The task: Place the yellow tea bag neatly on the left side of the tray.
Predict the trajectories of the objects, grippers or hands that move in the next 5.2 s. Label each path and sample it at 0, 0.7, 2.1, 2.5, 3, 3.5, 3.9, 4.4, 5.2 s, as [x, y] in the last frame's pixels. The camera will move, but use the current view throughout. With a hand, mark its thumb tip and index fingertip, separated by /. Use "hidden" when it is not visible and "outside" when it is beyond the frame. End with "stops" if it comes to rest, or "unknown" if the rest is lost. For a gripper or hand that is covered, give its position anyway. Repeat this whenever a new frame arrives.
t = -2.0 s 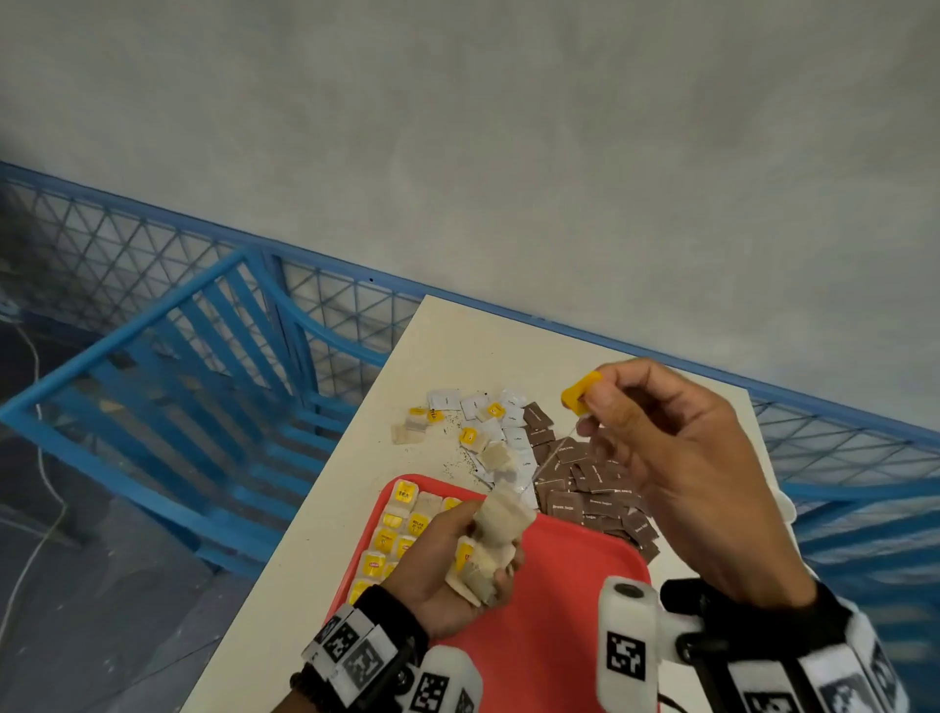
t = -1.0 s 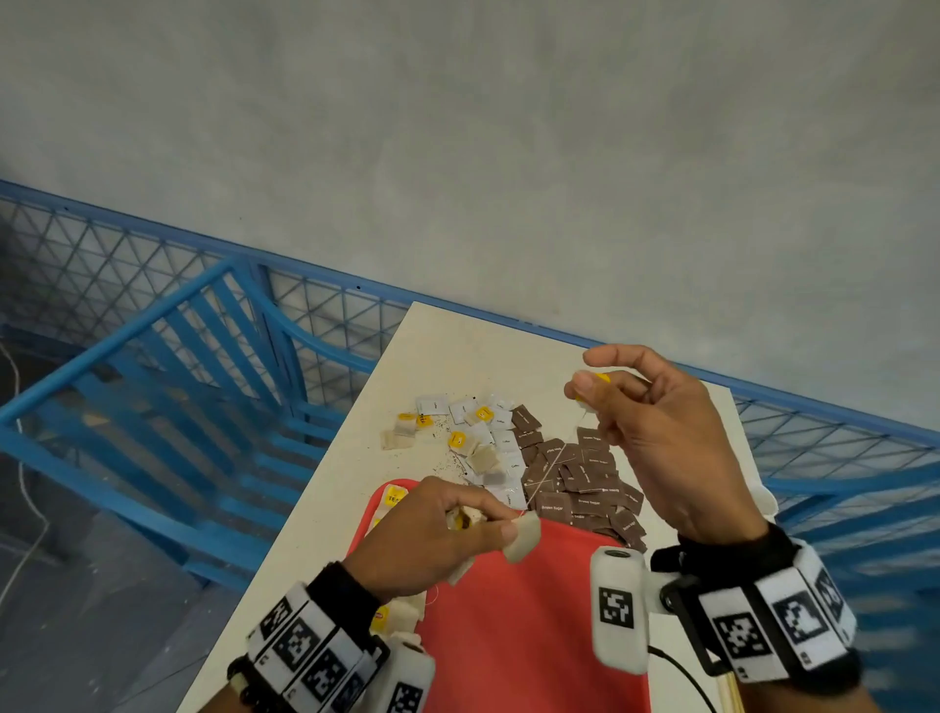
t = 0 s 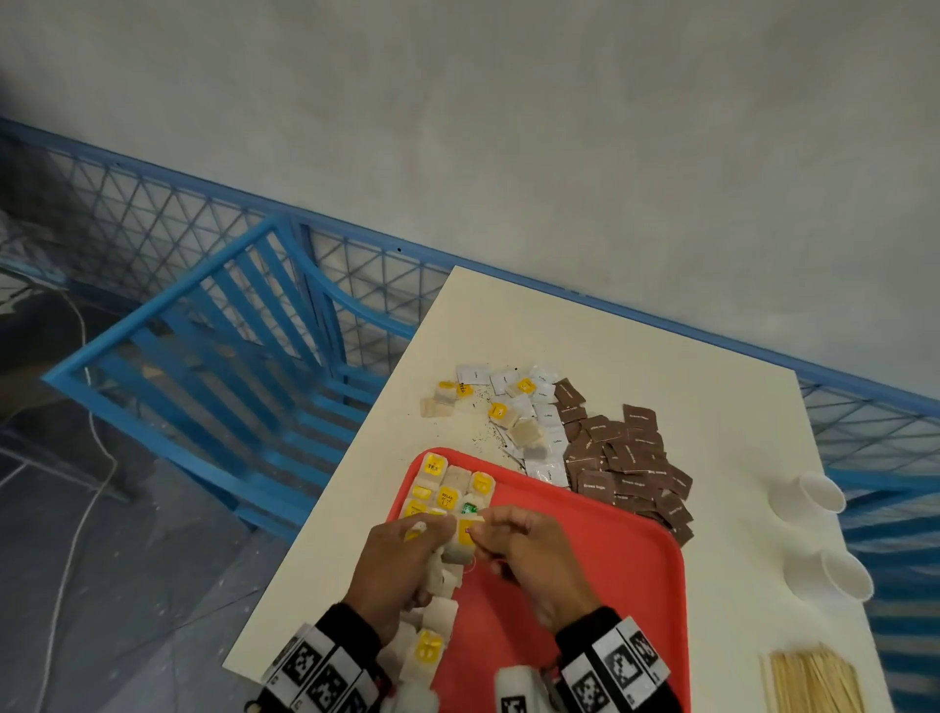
pale tea bag: hidden hidden [441, 530] [557, 484] [542, 483] [503, 454] [492, 466] [477, 477] [482, 474]
bunch of tea bags: [417, 532] [369, 531] [434, 552] [469, 537] [488, 491] [449, 448] [381, 470] [352, 496] [451, 551]
left hand: [452, 518]/[457, 540] [410, 522]/[417, 515] [457, 470]/[468, 486] [502, 487]/[496, 497] [533, 473]/[540, 483] [491, 437]/[498, 445] [422, 459]/[425, 480] [386, 476]/[401, 497] [465, 475]/[501, 493]
right hand: [473, 531]/[475, 527] [471, 492]/[479, 506] [441, 528]/[460, 527] [559, 477]/[564, 493] [554, 455]/[543, 480] [505, 466]/[508, 472] [494, 465]/[506, 487] [475, 483]/[486, 497] [471, 528]/[469, 505]

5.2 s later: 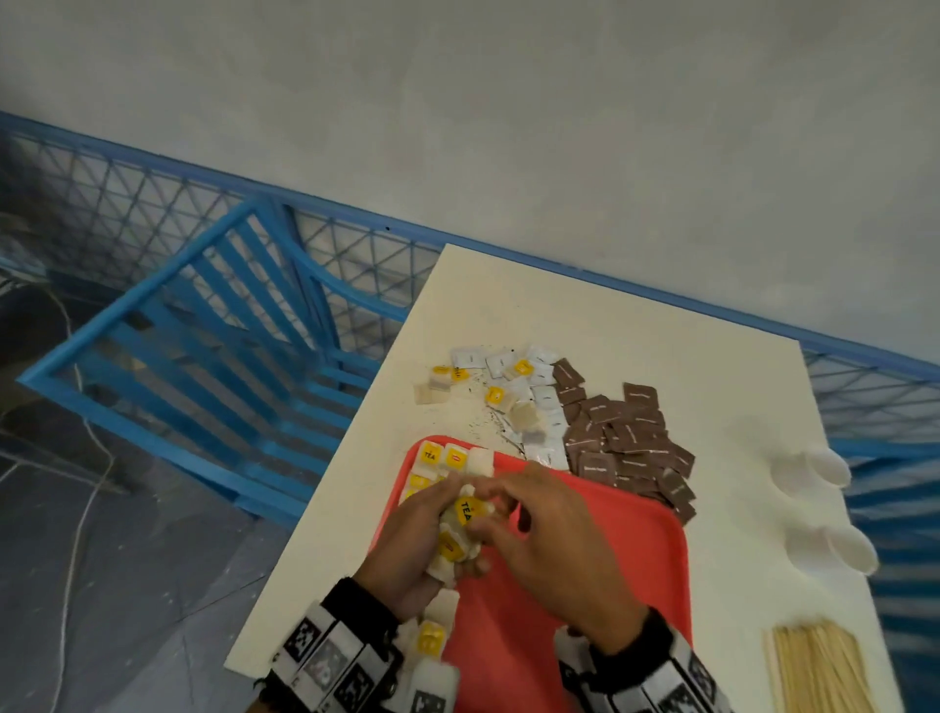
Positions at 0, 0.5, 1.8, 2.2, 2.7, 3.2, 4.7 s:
tea bag with yellow tag: [468, 513] [514, 527] [620, 444] [610, 492] [529, 516] [447, 548] [428, 486]
bunch of tea bags: [451, 550] [497, 564] [501, 469] [558, 487] [475, 505] [406, 528] [325, 528]
left hand: [463, 470]/[501, 487] [504, 479]/[545, 502] [571, 469]/[560, 458] [620, 472]/[618, 490] [529, 504]/[516, 530] [451, 525]/[435, 548] [353, 499]/[370, 513]
right hand: [470, 527]/[468, 503] [528, 524]/[539, 531] [693, 339]/[687, 346] [699, 331]/[702, 347] [655, 368]/[651, 370] [552, 447]/[544, 441] [429, 480]/[434, 491]

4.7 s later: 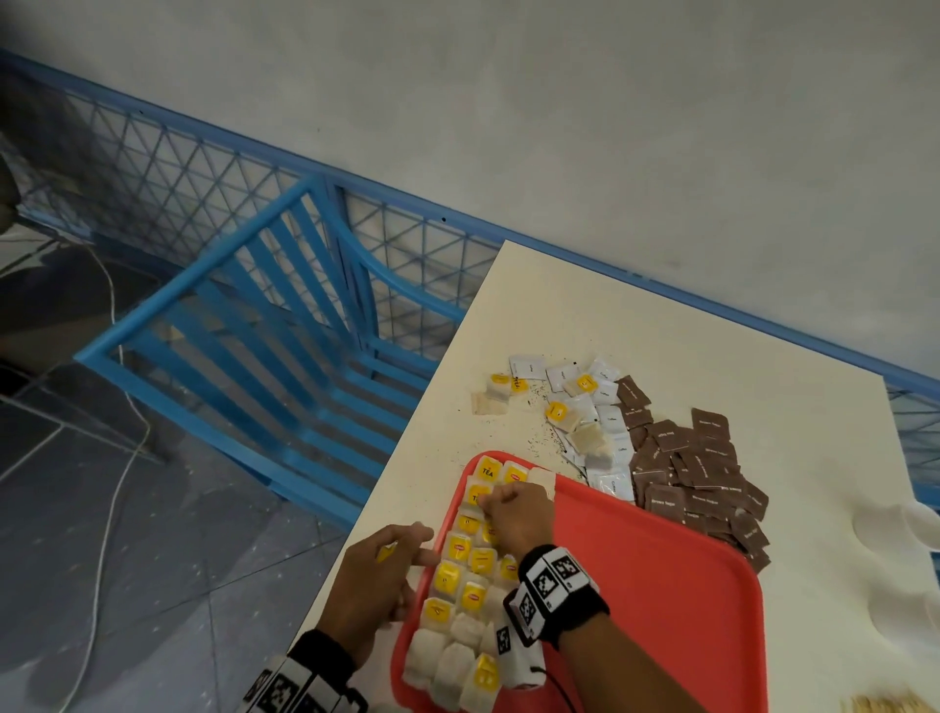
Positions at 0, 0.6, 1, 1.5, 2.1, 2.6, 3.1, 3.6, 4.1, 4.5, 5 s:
tea bag with yellow tag: hidden [439, 542] [566, 565] [640, 606] [717, 509] [623, 479] [540, 469] [506, 504] hidden hidden hidden
tea bag with yellow tag: hidden hidden hidden hidden hidden hidden hidden hidden [445, 551] [566, 532] [609, 531]
bunch of tea bags: [388, 551] [427, 581] [548, 608] [616, 639] [627, 495] [549, 496] [502, 531] [465, 560] [434, 583] hidden hidden
left hand: [418, 523]/[434, 538] [419, 474]/[477, 498] [550, 495]/[598, 549] [658, 524]/[682, 577] [702, 490]/[691, 480] [613, 487]/[597, 505] [506, 459]/[501, 473] [429, 530]/[453, 562] [428, 481]/[480, 523] [584, 546]/[582, 556] [613, 536]/[621, 577]
right hand: [486, 499]/[494, 514] [483, 494]/[488, 519] [577, 554]/[576, 554] [678, 599]/[678, 595] [726, 501]/[741, 480] [648, 511]/[643, 477] [548, 479]/[553, 489] [508, 511]/[521, 527] [489, 503]/[505, 517] [581, 524]/[584, 533] [653, 569]/[646, 518]

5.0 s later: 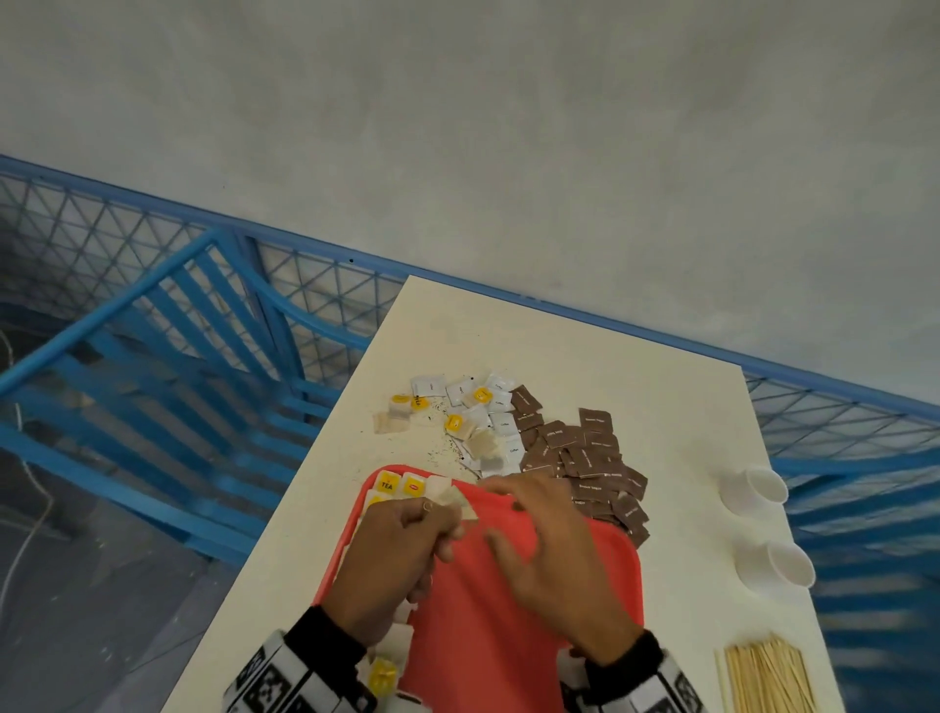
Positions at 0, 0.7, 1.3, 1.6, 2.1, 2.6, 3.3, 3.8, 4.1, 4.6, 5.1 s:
tea bag with yellow tag: [451, 504] [479, 521] [506, 472] [503, 480] [488, 479] [419, 462] [428, 513] hidden hidden hidden hidden
tea bag with yellow tag: hidden hidden hidden hidden hidden hidden hidden [325, 554] [386, 562] [518, 537] [471, 501]
left hand: [455, 509]/[461, 543] [464, 495]/[462, 511] [502, 489]/[493, 465] [505, 502]/[488, 486] [475, 486]/[475, 470] [415, 470]/[412, 477] [294, 496]/[323, 526] [313, 468]/[359, 494] [382, 464]/[430, 499] [519, 548]/[512, 517] [463, 494]/[467, 495]
right hand: [487, 532]/[479, 488] [499, 524]/[498, 497] [527, 488]/[519, 481] [523, 491]/[518, 488] [500, 481]/[497, 482] [430, 471]/[429, 467] [429, 525]/[437, 539] [396, 511]/[416, 518] [388, 555]/[392, 555] [518, 530]/[516, 517] [483, 518]/[483, 500]

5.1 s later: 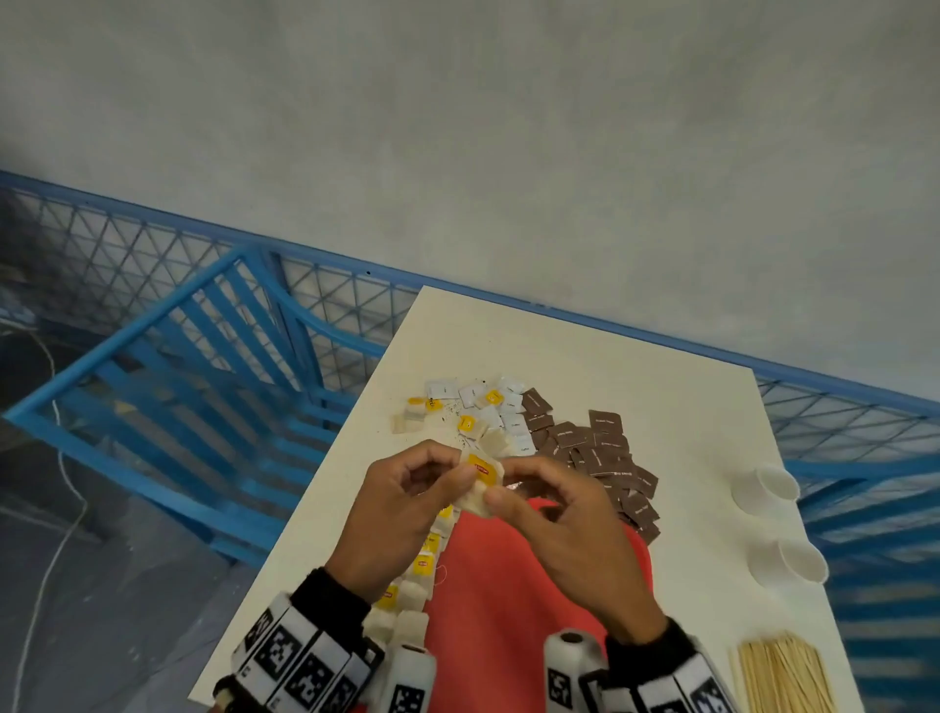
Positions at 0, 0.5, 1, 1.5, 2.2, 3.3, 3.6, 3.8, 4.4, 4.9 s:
tea bag with yellow tag: [479, 478] [418, 491] [383, 519] stops
pale tea bag: [405, 423] [405, 423] [405, 423] [405, 423] hidden [438, 437] hidden hidden hidden hidden
pale tea bag: [493, 441] [493, 441] [493, 441] [493, 441] [492, 442] [448, 442] hidden hidden hidden hidden
tea bag with yellow tag: [416, 406] [416, 406] [416, 406] [416, 406] [416, 406] [416, 406] [416, 406] [416, 406] [405, 413] [395, 426]
left hand: [471, 472]/[476, 474] [367, 479]/[369, 490] [336, 566]/[336, 582] [351, 530]/[350, 543] [461, 417]/[452, 422] [434, 405]/[451, 417] [430, 413]/[429, 418] [406, 403]/[395, 412] [409, 427]/[388, 430] [383, 441]/[375, 436]
right hand: [490, 492]/[490, 478] [419, 498]/[428, 512] [386, 525]/[398, 531] [398, 514]/[391, 524] [501, 437]/[505, 445] [453, 416]/[453, 421] [478, 398]/[473, 406] [489, 398]/[500, 396] [418, 398]/[429, 399] [426, 410]/[428, 408]

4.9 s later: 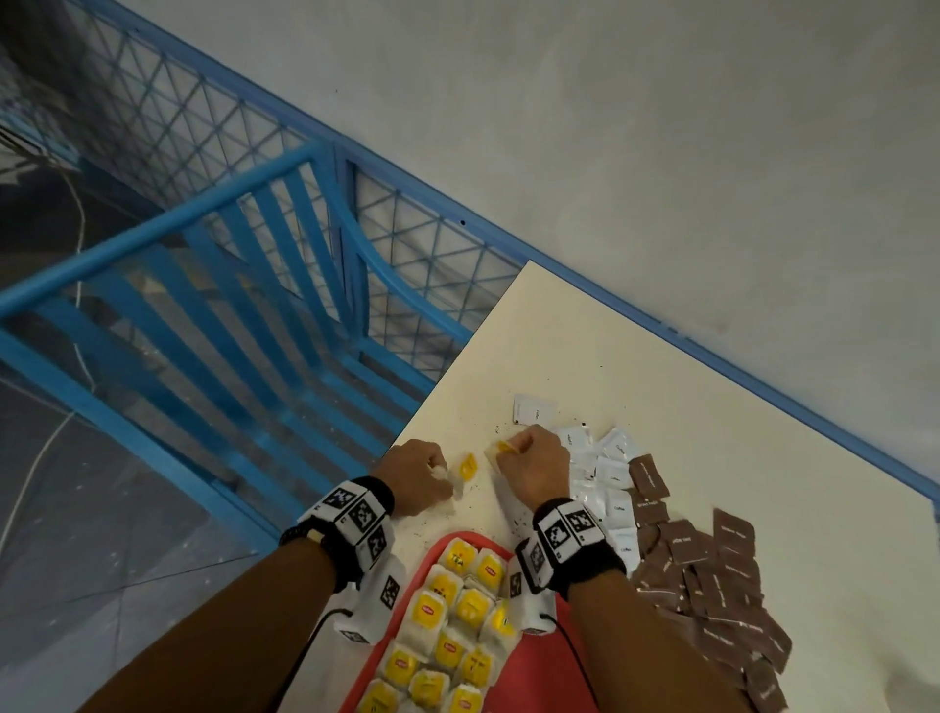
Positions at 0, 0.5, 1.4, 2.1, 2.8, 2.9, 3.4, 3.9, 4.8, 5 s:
tea bag with yellow tag: hidden hidden hidden outside outside outside outside outside [465, 641] [458, 641]
left hand: [442, 483]/[436, 480] [441, 476]/[447, 480] [601, 681]/outside outside outside outside outside outside outside outside
right hand: [506, 450]/[511, 450] [464, 490]/[464, 483] outside outside outside outside outside outside [462, 654]/[477, 685] [456, 649]/[482, 659]

